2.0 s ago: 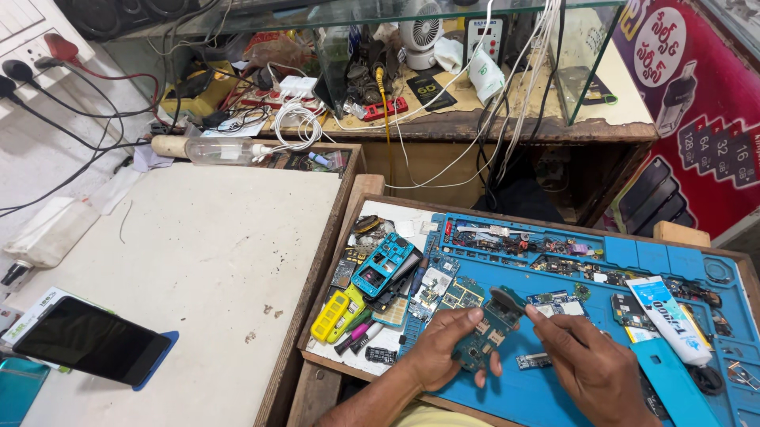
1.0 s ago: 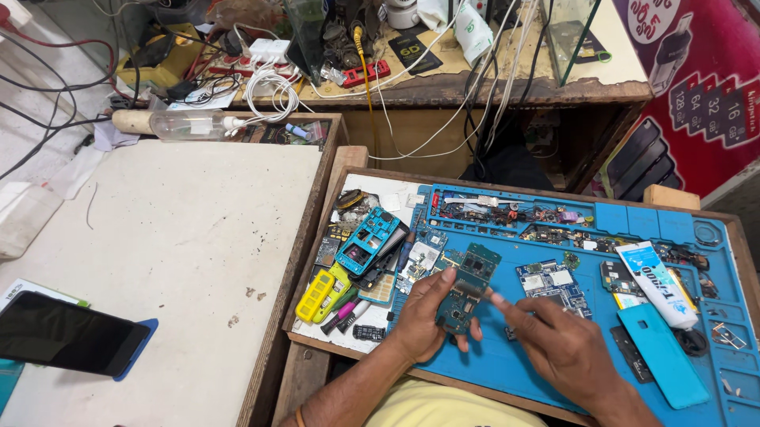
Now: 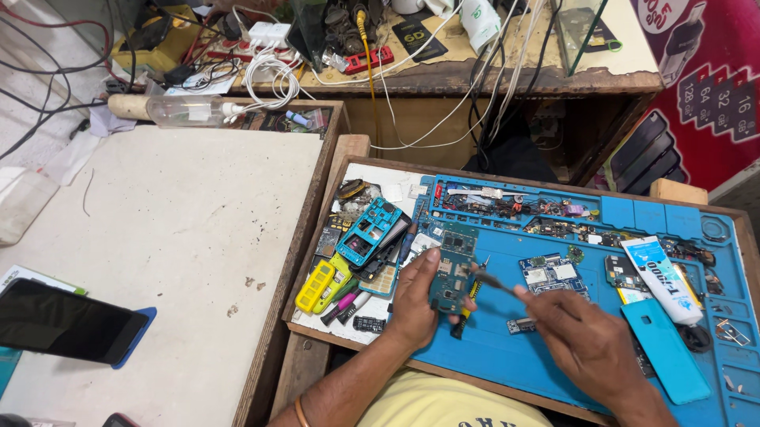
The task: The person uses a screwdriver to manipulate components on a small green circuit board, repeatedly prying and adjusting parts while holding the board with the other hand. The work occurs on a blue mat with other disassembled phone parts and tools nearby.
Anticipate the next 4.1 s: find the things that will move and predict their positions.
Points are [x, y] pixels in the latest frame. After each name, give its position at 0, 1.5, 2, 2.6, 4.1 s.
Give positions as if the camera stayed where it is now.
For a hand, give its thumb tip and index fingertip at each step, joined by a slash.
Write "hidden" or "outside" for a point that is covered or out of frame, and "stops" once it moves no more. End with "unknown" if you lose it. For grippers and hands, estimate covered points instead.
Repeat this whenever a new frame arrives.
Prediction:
small green circuit board: [452, 270] [490, 306] [501, 289] [485, 287] [477, 248]
dark gray toothbrush-like cleaning tool: [520, 294] [569, 295] [570, 289] [542, 303] [536, 294]
left hand: [429, 256]/[457, 261] [475, 283]/[497, 301] [488, 333]/[497, 302] [486, 301]/[481, 285] [461, 268]/[465, 257]
right hand: [535, 322]/[519, 287] [546, 306]/[549, 272] [541, 307]/[543, 306] [517, 321]/[518, 310] [541, 308]/[536, 282]

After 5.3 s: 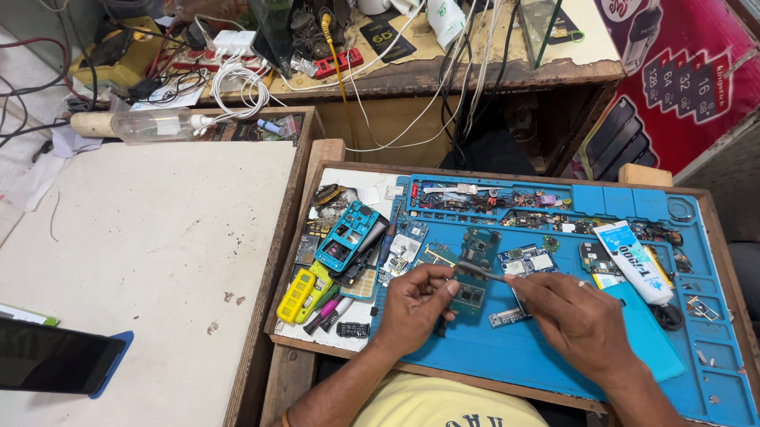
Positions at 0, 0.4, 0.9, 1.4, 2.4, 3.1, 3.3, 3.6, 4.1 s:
dark gray toothbrush-like cleaning tool: [505, 279] [508, 276] [521, 273] [532, 266] [509, 272] [502, 270] [508, 265] [512, 262] [505, 269]
right hand: [526, 302]/[512, 278] [530, 298]/[517, 275] [538, 293]/[525, 267] [541, 281]/[535, 256] [523, 296]/[513, 262] [508, 290]/[502, 255] [513, 286]/[505, 253] [521, 282]/[512, 247] [512, 291]/[503, 252]

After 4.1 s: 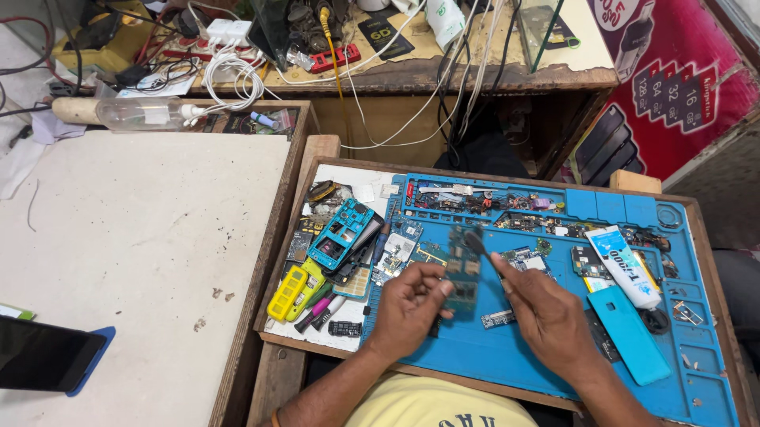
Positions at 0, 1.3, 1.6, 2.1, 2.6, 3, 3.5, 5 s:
small green circuit board: [464, 268] [444, 249] [446, 253] [475, 291] [469, 308] [427, 255] [430, 264] [427, 262]
dark gray toothbrush-like cleaning tool: [499, 270] [507, 280] [506, 276] [511, 290] [522, 300] [501, 276] [483, 278] [479, 292]
left hand: [447, 288]/[450, 278] [429, 269]/[433, 261] [435, 274]/[434, 271] [469, 320]/[468, 298] [470, 321]/[483, 290] [428, 266]/[427, 243] [430, 274]/[429, 256] [428, 271]/[427, 254]
right hand: [505, 292]/[497, 254] [522, 298]/[507, 270] [497, 302]/[495, 271] [501, 306]/[491, 284] [504, 310]/[502, 281] [515, 298]/[503, 261] [506, 312]/[490, 282] [488, 310]/[480, 279]

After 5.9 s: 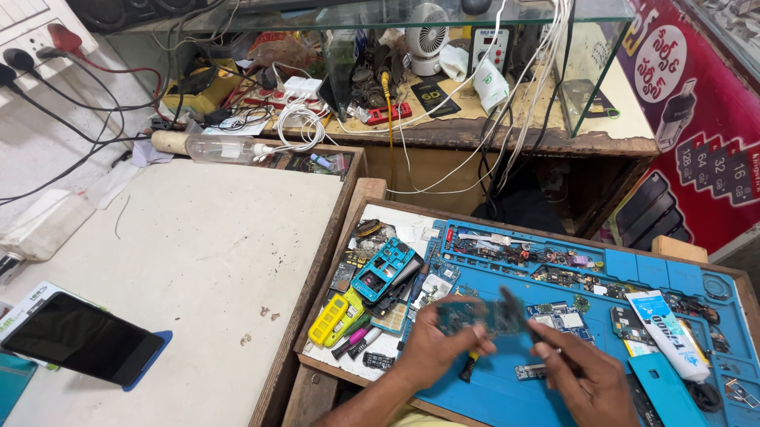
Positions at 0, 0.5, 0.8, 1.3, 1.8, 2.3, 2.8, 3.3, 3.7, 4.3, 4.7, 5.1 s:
small green circuit board: [481, 318] [497, 346] [496, 344] [494, 337] [497, 335] [499, 336] [495, 340] [502, 340] [500, 339] [506, 342] [502, 328] [481, 308]
dark gray toothbrush-like cleaning tool: [531, 332] [552, 323] [545, 329] [543, 328] [543, 327] [546, 326] [543, 329] [548, 326] [551, 333] [562, 326] [565, 322] [547, 346]
left hand: [479, 328]/[483, 312] [489, 354]/[494, 317] [490, 355]/[494, 315] [490, 347]/[490, 306] [499, 355]/[492, 304] [500, 358]/[493, 304] [504, 368]/[497, 310] [508, 365]/[501, 309] [506, 367]/[502, 315] [501, 361]/[495, 309] [497, 346]/[480, 296] [480, 328]/[447, 272]
right hand: [541, 351]/[537, 325] [551, 359]/[547, 333] [530, 379]/[534, 337] [516, 387]/[532, 332] [513, 376]/[531, 329] [517, 379]/[534, 326] [519, 382]/[533, 331] [525, 382]/[538, 328] [523, 387]/[539, 336] [536, 381]/[550, 332] [537, 374]/[553, 321] [553, 372]/[549, 340]

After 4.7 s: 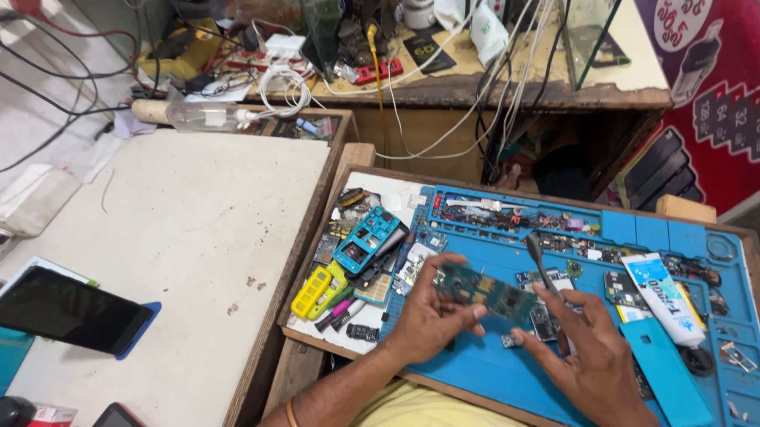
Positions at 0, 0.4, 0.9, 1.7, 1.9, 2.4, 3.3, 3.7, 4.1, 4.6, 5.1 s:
small green circuit board: [484, 293] [463, 273] [469, 276] [466, 277] [458, 270] [455, 264] [459, 271] [459, 271] [483, 296] stops
dark gray toothbrush-like cleaning tool: [551, 286] [529, 311] [539, 309] [519, 347] [521, 296] [512, 294] [526, 280] [524, 285] [529, 279] [531, 280] [541, 278]
left hand: [479, 311]/[463, 260] [461, 293]/[428, 236] [468, 298]/[439, 237] [464, 296]/[435, 238] [456, 287]/[422, 235] [458, 285]/[420, 229] [461, 292]/[423, 230] [463, 293]/[424, 230] [483, 319]/[462, 250] [484, 320]/[464, 251] [483, 318]/[461, 262]
right hand: [520, 338]/[538, 284] [534, 336]/[531, 304] [545, 345]/[536, 326] [513, 390]/[509, 359] [522, 328]/[510, 300] [510, 320]/[511, 278] [525, 313]/[512, 279] [511, 317]/[510, 280] [493, 336]/[512, 274] [497, 329]/[512, 278] [502, 328]/[520, 278]

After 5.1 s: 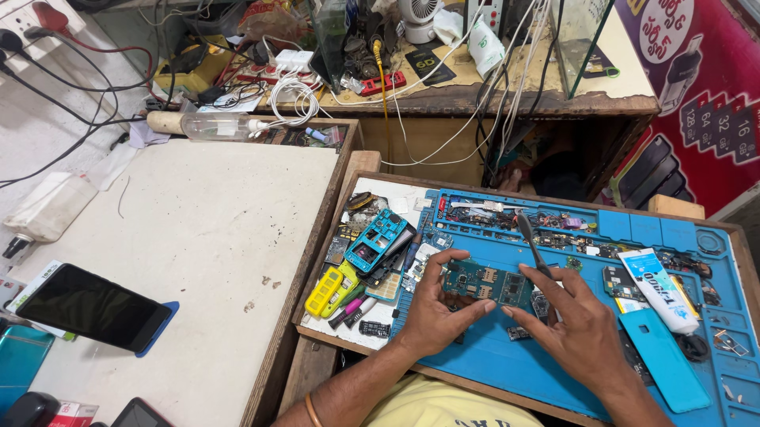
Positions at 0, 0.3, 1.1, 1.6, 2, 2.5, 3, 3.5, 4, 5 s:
small green circuit board: [486, 283] [490, 284] [485, 280] [464, 259] [451, 259] [443, 257] [445, 259] [452, 262] [442, 256] [456, 260]
dark gray toothbrush-like cleaning tool: [543, 267] [545, 266] [539, 266] [529, 272] [507, 287] [501, 285] [496, 291] [507, 280] [493, 297] [520, 274]
left hand: [488, 306]/[466, 253] [490, 306]/[467, 250] [482, 300]/[460, 243] [464, 277]/[432, 228] [458, 276]/[429, 240] [452, 271]/[422, 245] [454, 272]/[427, 246] [457, 278]/[434, 249] [450, 271]/[427, 241] [454, 273]/[461, 254]
right hand: [507, 316]/[523, 268] [513, 317]/[526, 268] [509, 320]/[522, 269] [528, 299]/[534, 255] [510, 309]/[506, 272] [507, 311]/[502, 274] [502, 319]/[496, 275] [510, 307]/[507, 264] [499, 321]/[493, 278] [520, 303]/[523, 261]

